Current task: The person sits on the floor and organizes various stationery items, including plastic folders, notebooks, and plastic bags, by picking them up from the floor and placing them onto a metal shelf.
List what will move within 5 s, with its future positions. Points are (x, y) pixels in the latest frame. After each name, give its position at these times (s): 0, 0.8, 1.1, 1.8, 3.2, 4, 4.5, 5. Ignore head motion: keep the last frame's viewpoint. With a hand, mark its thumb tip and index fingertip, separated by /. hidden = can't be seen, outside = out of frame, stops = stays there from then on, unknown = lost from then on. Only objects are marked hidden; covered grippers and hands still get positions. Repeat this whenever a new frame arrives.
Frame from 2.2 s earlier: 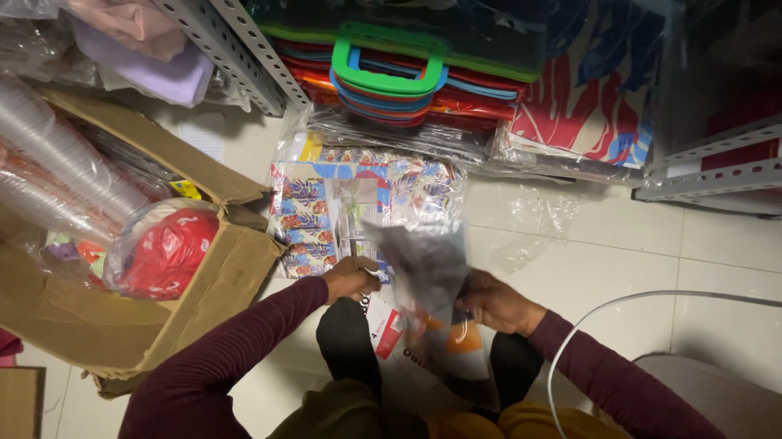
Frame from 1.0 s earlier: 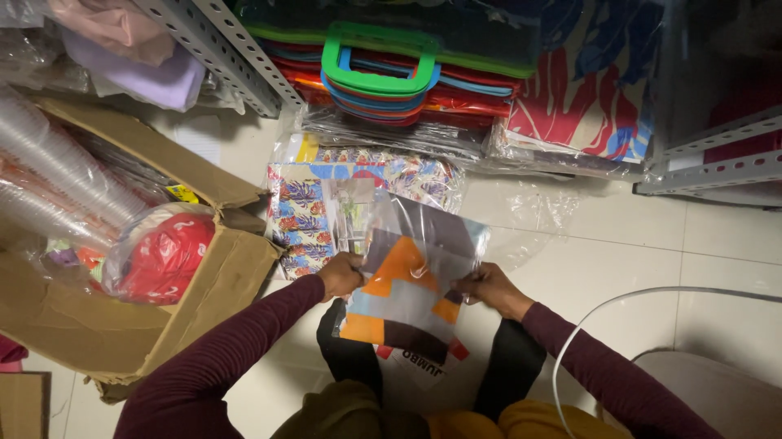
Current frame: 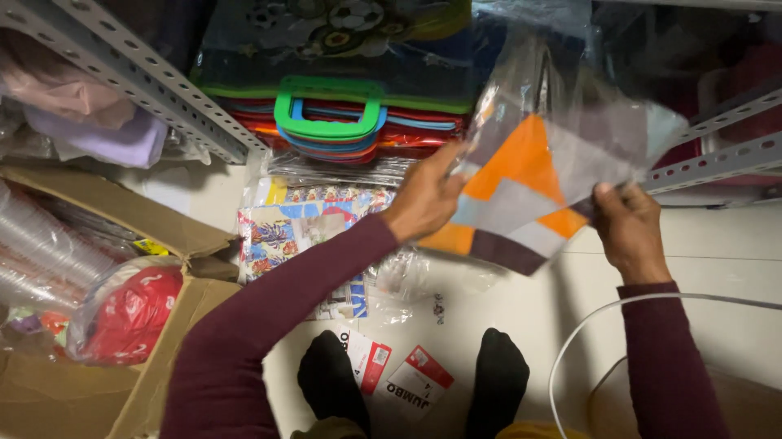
orange and grey geometric-print packet: (538, 177) (537, 124) (532, 113) (532, 116) (499, 142) stops
red leaf-print packet: (299, 250) (299, 250) (299, 250) (299, 250) (347, 268) (395, 275) (375, 311) (373, 308)
left hand: (464, 178)/(475, 145) (480, 161)/(476, 167) (475, 159)/(474, 165) (464, 181)/(459, 199) (332, 228)/(333, 220) (355, 263)/(376, 261) (324, 380)/(328, 375) (309, 359)/(320, 355)
right hand: (600, 186)/(596, 189) (606, 113)/(610, 94) (563, 108)/(602, 79) (510, 206)/(503, 141) (430, 275)/(425, 260) (452, 285)/(445, 277) (441, 292)/(445, 266) (442, 298)/(436, 292)

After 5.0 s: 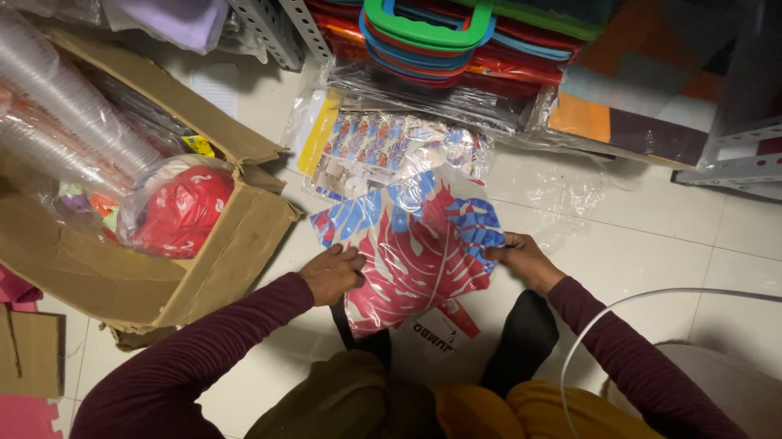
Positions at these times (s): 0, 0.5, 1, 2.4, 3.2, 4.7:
red leaf-print packet: (409, 250) (424, 246) (413, 248) (418, 250) (485, 265) (533, 253)
cream and blue leaf-print packet: (393, 149) (393, 149) (393, 149) (393, 149) (389, 157) (417, 229)
left hand: (339, 286)/(350, 284) (359, 239)/(359, 239) (341, 193)/(367, 213) (355, 234)/(355, 239) (331, 188)/(323, 182) (442, 305)/(444, 287)
right hand: (484, 253)/(479, 246) (488, 263)/(477, 254) (438, 332)/(419, 324) (451, 328)/(432, 315) (556, 275)/(527, 239) (569, 255)/(564, 258)

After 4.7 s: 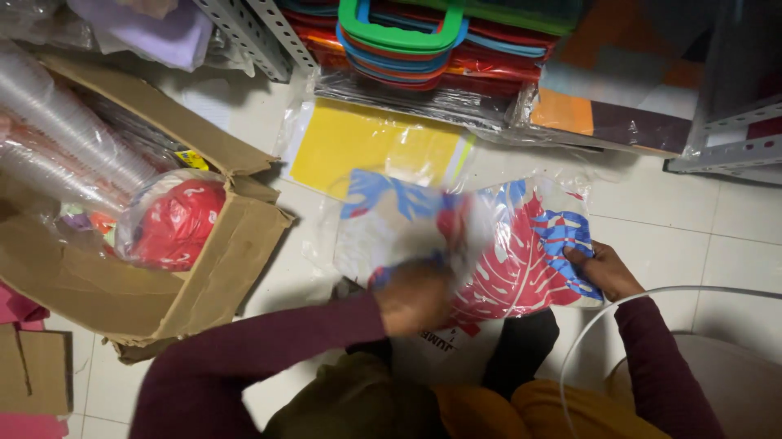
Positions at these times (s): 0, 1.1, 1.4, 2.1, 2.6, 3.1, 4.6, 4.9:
red leaf-print packet: (528, 250) (588, 271) (641, 205) (639, 120) (644, 94) (623, 106) (631, 106) (617, 100)
cream and blue leaf-print packet: (409, 232) (377, 242) stops
left hand: (437, 306)/(439, 288) (467, 237)/(485, 183) (498, 212)/(500, 208) (539, 120)/(542, 120) (544, 117)/(551, 120) (545, 139)/(557, 133) (548, 136)/(547, 134) (548, 134)/(542, 142)
right hand: (565, 250)/(560, 253) (657, 287)/(620, 273) (779, 209)/(759, 198) (738, 41)/outside (724, 43)/(740, 35) (623, 47)/(637, 38) (593, 111)/(604, 96) (594, 109)/(606, 94)

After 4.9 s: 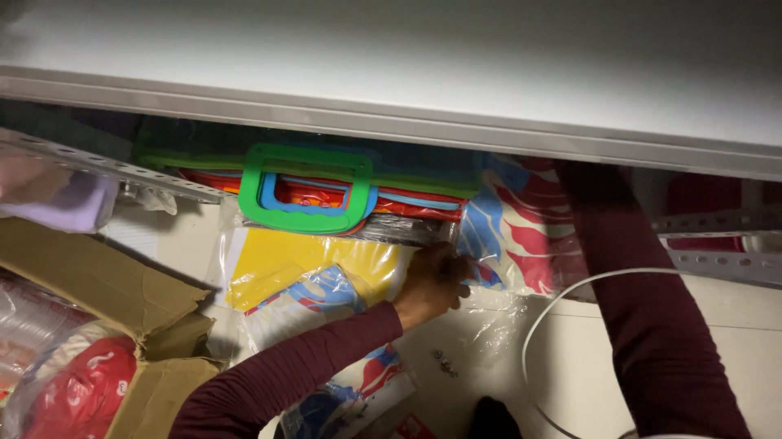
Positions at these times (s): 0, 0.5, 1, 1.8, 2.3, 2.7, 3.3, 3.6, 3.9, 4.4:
red leaf-print packet: (528, 222) (523, 222) (523, 220) (529, 195) (527, 233) stops
cream and blue leaf-print packet: (328, 351) (328, 351) (328, 351) (328, 351) (335, 355) (375, 372) (416, 340) (403, 318) (397, 325) (390, 326)
left hand: (467, 261)/(464, 268) (468, 257)/(468, 270) (456, 249)/(448, 252) (376, 272)/(366, 267) (303, 309)/(293, 268) (345, 337)/(350, 320) (341, 332)/(329, 288) (327, 320)/(326, 303) (316, 313)/(317, 303) (302, 281)/(298, 284)
right hand: (515, 219)/(524, 204) (514, 222)/(522, 205) (515, 156)/(523, 137) (533, 193)/(536, 168) (438, 355)/(433, 320) (399, 368)/(400, 324) (456, 341)/(448, 343) (469, 334)/(459, 322) (474, 321)/(460, 312) (472, 305)/(457, 305)

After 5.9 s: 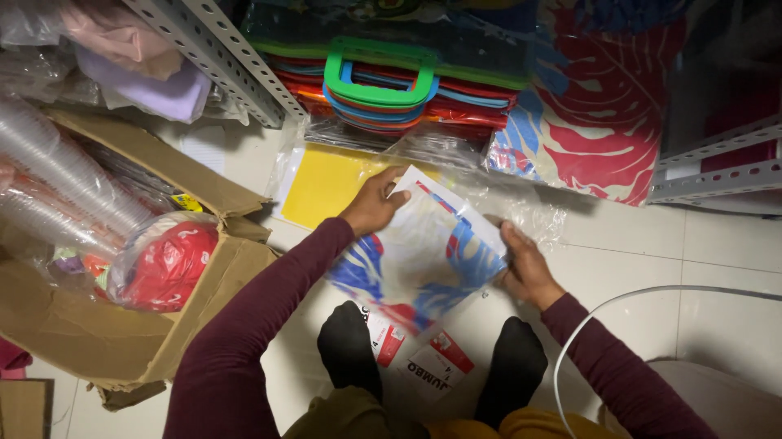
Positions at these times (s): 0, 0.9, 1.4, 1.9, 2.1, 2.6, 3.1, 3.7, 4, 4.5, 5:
cream and blue leaf-print packet: (418, 254) (414, 275) (403, 277) (405, 280) (415, 277) (422, 284) (425, 286) (429, 282) (433, 284) (435, 283) (441, 284)
left hand: (409, 193)/(405, 168) (388, 222)/(378, 192) (404, 206)/(396, 178) (404, 195)/(395, 165) (407, 197)/(403, 184) (418, 211)/(418, 208) (430, 256)/(443, 237) (399, 245)/(415, 236) (400, 253)/(421, 230) (416, 239)/(409, 223) (420, 235)/(413, 232)
right hand: (504, 224)/(483, 219) (508, 260)/(505, 256) (468, 291)/(455, 272) (466, 287)/(460, 278) (520, 272)/(519, 276) (536, 257)/(538, 255) (485, 249)/(484, 224) (499, 230)/(486, 201) (506, 238)/(488, 210) (508, 242)/(501, 211) (496, 237)/(504, 214)

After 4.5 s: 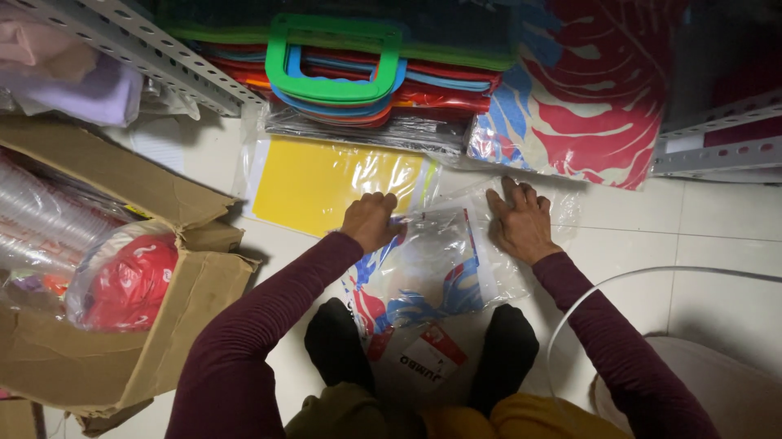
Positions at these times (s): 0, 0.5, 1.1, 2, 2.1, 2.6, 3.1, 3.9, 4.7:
red leaf-print packet: (580, 88) (580, 88) (580, 88) (580, 88) (580, 88) (611, 49) (675, 135) (622, 43) (618, 50)
left hand: (400, 225)/(391, 209) (404, 220)/(397, 217) (407, 236)/(394, 222) (401, 247)/(392, 242) (392, 243)/(382, 234) (391, 243)/(369, 226) (465, 188)/(477, 131) (519, 92)/(505, 104) (488, 127)/(502, 110)
right hand: (498, 223)/(490, 190) (485, 219)/(493, 193) (482, 222)/(498, 189) (481, 223)/(482, 203) (499, 210)/(489, 195) (578, 152)/(566, 162) (761, 197)/(740, 217) (669, 127)/(678, 120) (667, 140)/(668, 146)

